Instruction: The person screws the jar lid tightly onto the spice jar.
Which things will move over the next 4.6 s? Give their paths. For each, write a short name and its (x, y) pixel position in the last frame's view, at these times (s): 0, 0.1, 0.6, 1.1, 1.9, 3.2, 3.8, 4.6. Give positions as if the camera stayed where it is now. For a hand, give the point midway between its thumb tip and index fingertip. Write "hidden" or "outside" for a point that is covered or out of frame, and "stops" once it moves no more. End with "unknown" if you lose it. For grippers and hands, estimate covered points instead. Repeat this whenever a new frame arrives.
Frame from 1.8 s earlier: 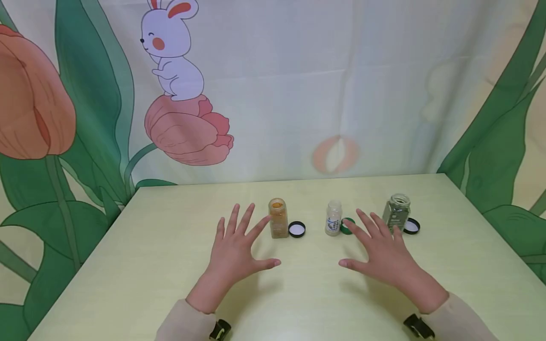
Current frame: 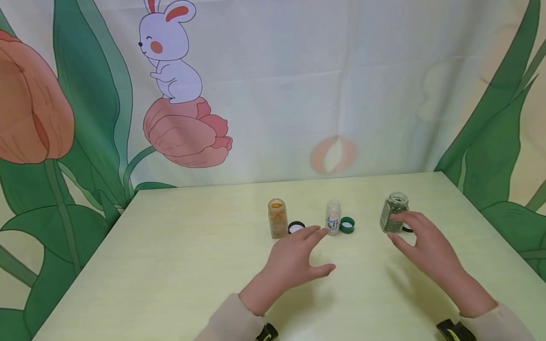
left hand: (318, 239) (321, 239) (337, 237) (350, 233) (361, 213) (371, 202) stops
right hand: (370, 221) (373, 221) (383, 220) (386, 217) stops

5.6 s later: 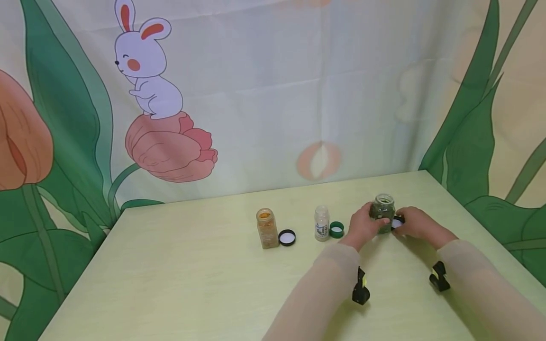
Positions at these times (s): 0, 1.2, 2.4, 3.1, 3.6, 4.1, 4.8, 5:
glass jar of green herbs: (382, 213) (382, 213) (380, 220) (379, 225) (377, 228) (377, 230) (372, 234) (370, 235)
black jar lid with white liner: (397, 223) (399, 222) (401, 226) (402, 228) (403, 230) (402, 232) stops
left hand: (364, 207) (363, 206) (361, 213) (361, 218) (359, 221) (358, 224) (354, 227) (352, 228)

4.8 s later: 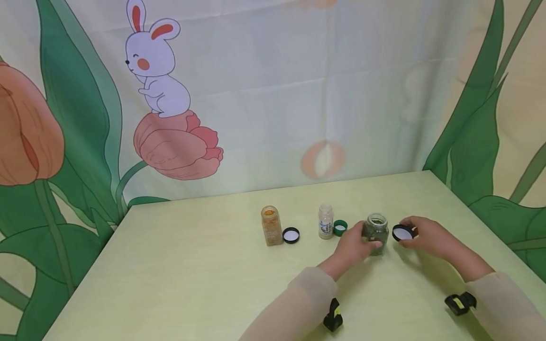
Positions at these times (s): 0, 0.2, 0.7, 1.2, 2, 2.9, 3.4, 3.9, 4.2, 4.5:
glass jar of green herbs: (375, 233) (374, 234) (368, 237) (362, 239) (348, 242) (331, 246) (321, 246) (314, 248) (312, 249) (307, 250)
black jar lid with white liner: (404, 233) (402, 233) (395, 232) (390, 234) (380, 233) (364, 232) (355, 234) (347, 236) (344, 236) (338, 238)
left hand: (357, 226) (355, 227) (352, 230) (346, 231) (334, 235) (317, 236) (309, 238) (304, 239) (300, 240) (297, 241)
right hand: (381, 228) (379, 228) (374, 227) (367, 228) (359, 228) (343, 229) (336, 230) (330, 231) (327, 231) (321, 232)

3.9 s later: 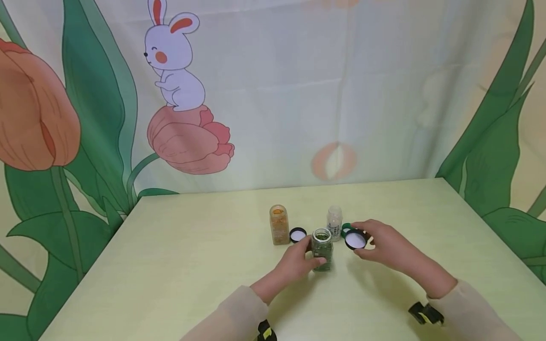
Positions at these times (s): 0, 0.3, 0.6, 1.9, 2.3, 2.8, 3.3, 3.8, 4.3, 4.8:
glass jar of green herbs: (322, 249) (319, 250) (314, 251) (305, 252) stops
black jar lid with white liner: (356, 240) (353, 240) (347, 241) (325, 239) (323, 234) (313, 229) (305, 235) stops
left hand: (311, 240) (308, 241) (305, 242) (297, 243) stops
right hand: (338, 233) (335, 233) (330, 234) (311, 231) (311, 226) (303, 224) (295, 227) (294, 228) stops

